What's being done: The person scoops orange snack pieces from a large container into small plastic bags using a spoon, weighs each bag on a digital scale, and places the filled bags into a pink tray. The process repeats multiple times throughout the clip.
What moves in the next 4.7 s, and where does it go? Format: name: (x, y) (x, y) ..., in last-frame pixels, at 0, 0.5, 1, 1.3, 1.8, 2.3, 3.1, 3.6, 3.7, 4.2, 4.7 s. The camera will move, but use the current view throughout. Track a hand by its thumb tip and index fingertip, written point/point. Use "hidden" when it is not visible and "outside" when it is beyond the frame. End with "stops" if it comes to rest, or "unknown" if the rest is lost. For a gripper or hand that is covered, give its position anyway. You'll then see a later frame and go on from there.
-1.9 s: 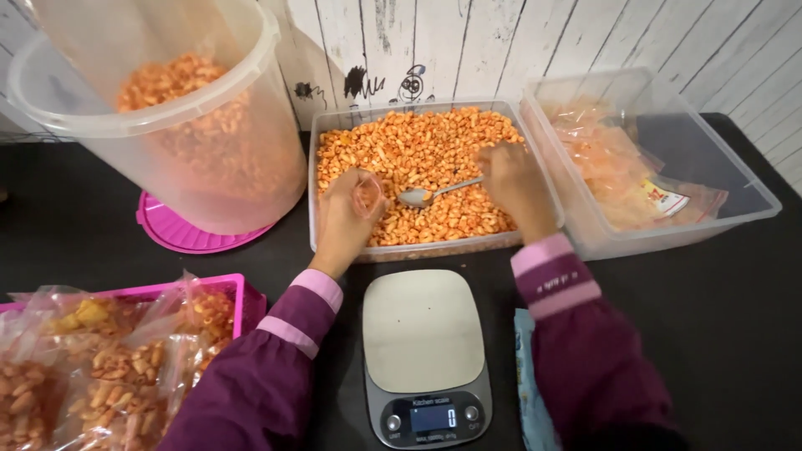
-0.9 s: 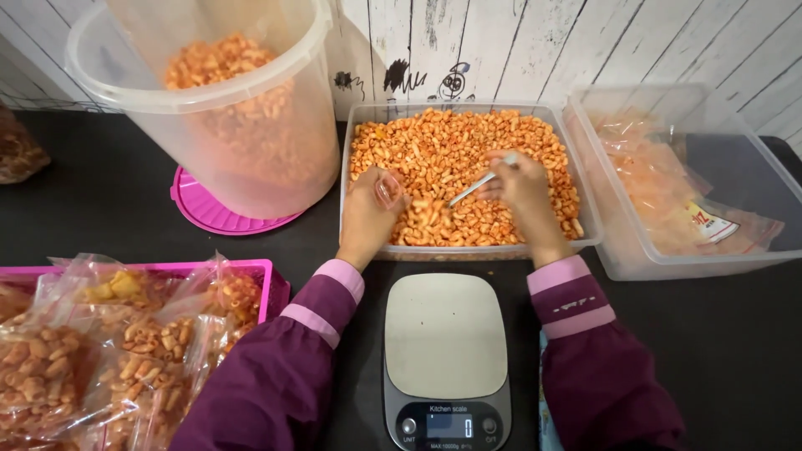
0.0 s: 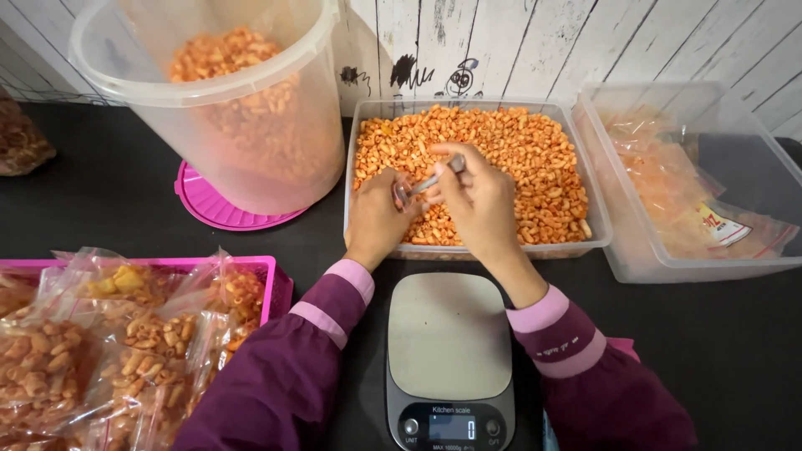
metal spoon: (424, 185) (486, 174) (493, 159) (465, 165) (506, 162) (494, 179) (518, 135) (512, 142) (522, 134) (516, 141) (499, 153)
small clear zip bag: (402, 195) (403, 193) (403, 195) (406, 195) (399, 190) (410, 194) (429, 194) (432, 195) (431, 191) (434, 195) (432, 199)
left hand: (422, 208)/(407, 193) (426, 207)/(407, 192) (427, 209)/(405, 190) (428, 210)/(407, 186) (417, 176)/(415, 163) (414, 162)/(419, 148) (437, 219)/(436, 191) (436, 207)/(438, 191) (441, 202)/(444, 187) (445, 204)/(448, 191) (448, 200)/(448, 196)
right hand: (440, 168)/(433, 150) (522, 145)/(518, 139) (546, 132)/(545, 119) (501, 135)/(497, 121) (560, 136)/(567, 124) (531, 157)/(547, 139) (594, 109)/(591, 98) (578, 108)/(573, 103) (600, 110)/(593, 100) (590, 112)/(583, 104) (561, 120)/(556, 113)

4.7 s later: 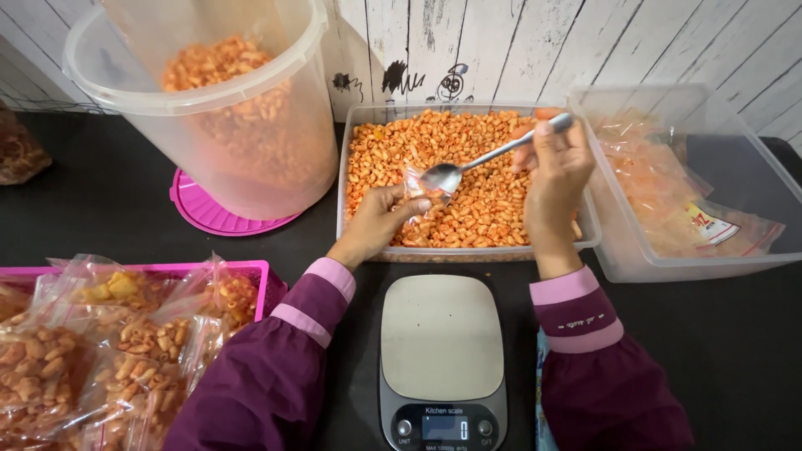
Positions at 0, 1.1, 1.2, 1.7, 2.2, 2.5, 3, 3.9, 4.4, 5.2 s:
metal spoon: (491, 155) hidden hidden (475, 185) stops
small clear zip bag: (422, 200) (447, 226) (455, 248) (449, 366) (450, 362) (450, 362) (441, 354) outside outside hidden
left hand: (438, 201)/(439, 198) (447, 180)/(455, 179) (443, 226)/(441, 206) (421, 332)/(433, 320) (402, 299)/(404, 277) (411, 308)/(411, 283) (435, 322)/(439, 312) outside outside (353, 217)/(350, 182)
right hand: (547, 122)/(542, 115) (462, 192)/(458, 179) (477, 210)/(472, 197) (461, 325)/(449, 318) (514, 301)/(505, 286) (510, 305)/(500, 291) (443, 332)/(439, 308) outside outside (402, 237)/(389, 226)

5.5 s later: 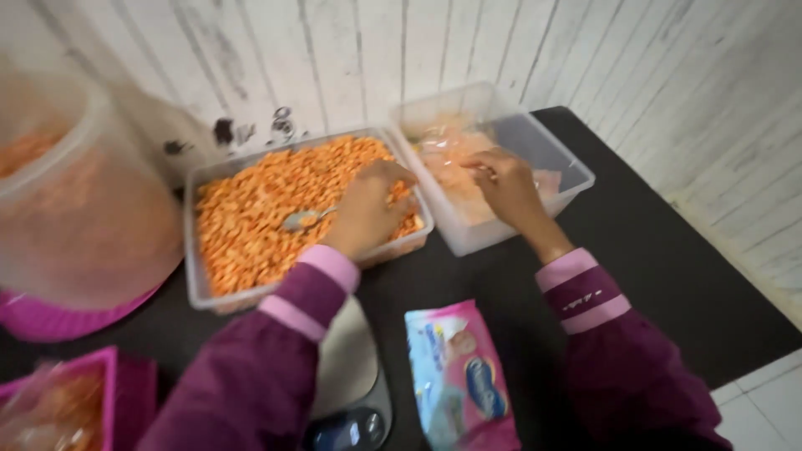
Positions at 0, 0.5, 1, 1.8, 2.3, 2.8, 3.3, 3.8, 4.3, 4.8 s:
small clear zip bag: hidden hidden hidden (476, 148) (378, 153) (274, 212) (282, 221) (268, 223) (271, 241) (254, 234)
left hand: (411, 200)/(414, 180) (438, 176)/(442, 166) (437, 175)/(440, 163) (463, 153)/(467, 144) (361, 154)/(362, 149) (283, 231)/(280, 230) (274, 231)/(267, 233) (269, 231)/(264, 212) (301, 269)/(270, 189) (277, 241)/(260, 220)
right hand: (468, 171)/(462, 163) (446, 187)/(440, 173) (464, 168)/(464, 168) (499, 125)/(496, 132) (451, 142)/(452, 129) (272, 225)/(274, 217) (293, 227)/(291, 212) (285, 229)/(276, 225) (276, 233)/(277, 239) (343, 198)/(333, 190)

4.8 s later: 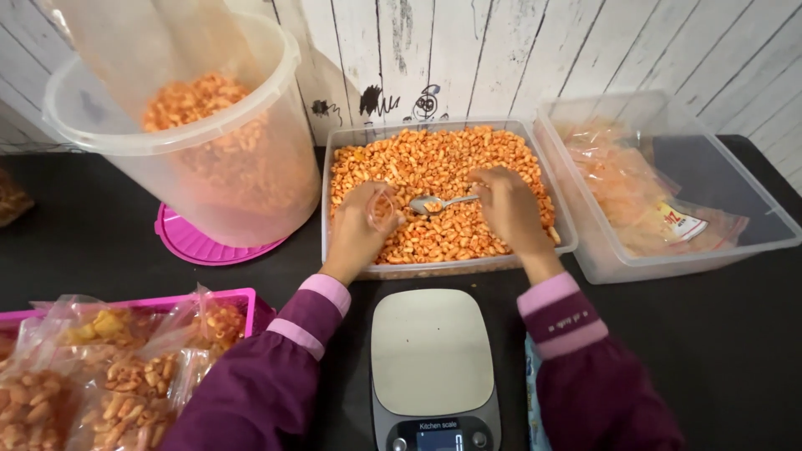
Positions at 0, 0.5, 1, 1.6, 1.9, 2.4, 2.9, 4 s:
metal spoon: (456, 200) (453, 199) (451, 198) (432, 181) (401, 189) (477, 171) (472, 174) (471, 188)
left hand: (401, 220)/(392, 195) (392, 213)/(384, 194) (391, 216)/(384, 201) (403, 223)/(380, 204) (406, 222)/(384, 204) (403, 220)/(386, 203) (404, 222)/(387, 205) (383, 187)/(403, 176)
right hand: (474, 190)/(465, 179) (486, 203)/(482, 195) (468, 169)/(468, 162) (459, 152)/(463, 136) (418, 174)/(407, 156) (498, 146)/(493, 138) (517, 144)/(517, 136) (502, 164)/(515, 147)

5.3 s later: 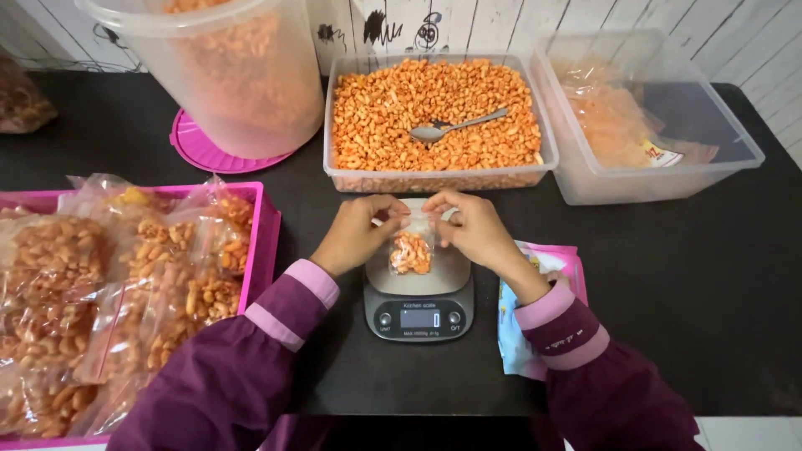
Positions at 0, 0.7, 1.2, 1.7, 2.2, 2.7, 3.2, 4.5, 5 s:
small clear zip bag: (411, 242) (408, 241) (408, 241) (386, 209) (248, 231) (48, 268) hidden hidden hidden
left hand: (404, 222)/(408, 210) (385, 203)/(380, 178) (387, 208)/(386, 185) (383, 197)/(388, 192) (212, 196)/(226, 201) outside (219, 142)/(208, 103) (567, 130)/(567, 127) (576, 118)/(579, 114)
right hand: (436, 225)/(424, 209) (463, 194)/(458, 180) (434, 196)/(429, 183) (389, 195)/(387, 182) (281, 162)/(281, 149) (104, 274)/(96, 267) (260, 176)/(249, 160) (631, 150)/(620, 143) (632, 148)/(621, 143)

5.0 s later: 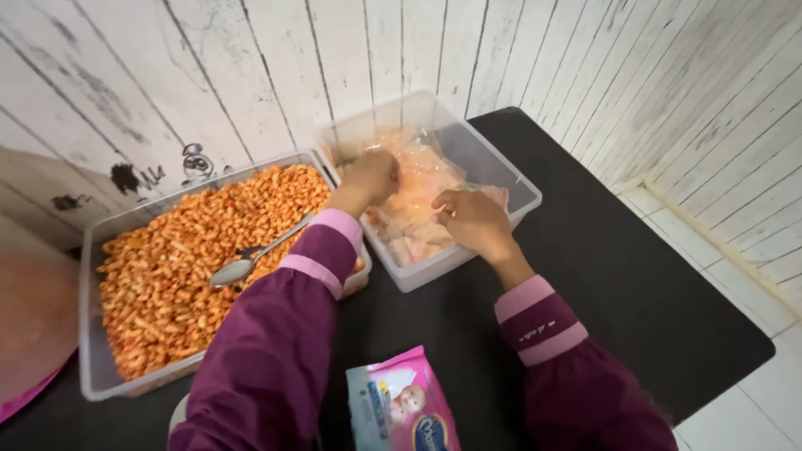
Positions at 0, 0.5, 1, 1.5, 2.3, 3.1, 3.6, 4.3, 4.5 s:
small clear zip bag: hidden hidden (408, 187) (206, 266) (187, 260) (178, 274) (185, 278) (178, 284) (165, 293)
left hand: (394, 187)/(396, 182) (389, 187)/(393, 190) (406, 185)/(411, 184) (186, 258)/(189, 249) (174, 278)/(173, 276) (184, 275)/(179, 279) (184, 281)/(177, 283) (218, 316)/(160, 245) (205, 297)/(178, 259)
right hand: (443, 214)/(434, 209) (443, 216)/(436, 210) (444, 212)/(445, 197) (227, 262)/(216, 216) (225, 237)/(230, 227) (192, 268)/(187, 269) (192, 276)/(182, 266) (194, 280)/(188, 285) (181, 294)/(169, 300)

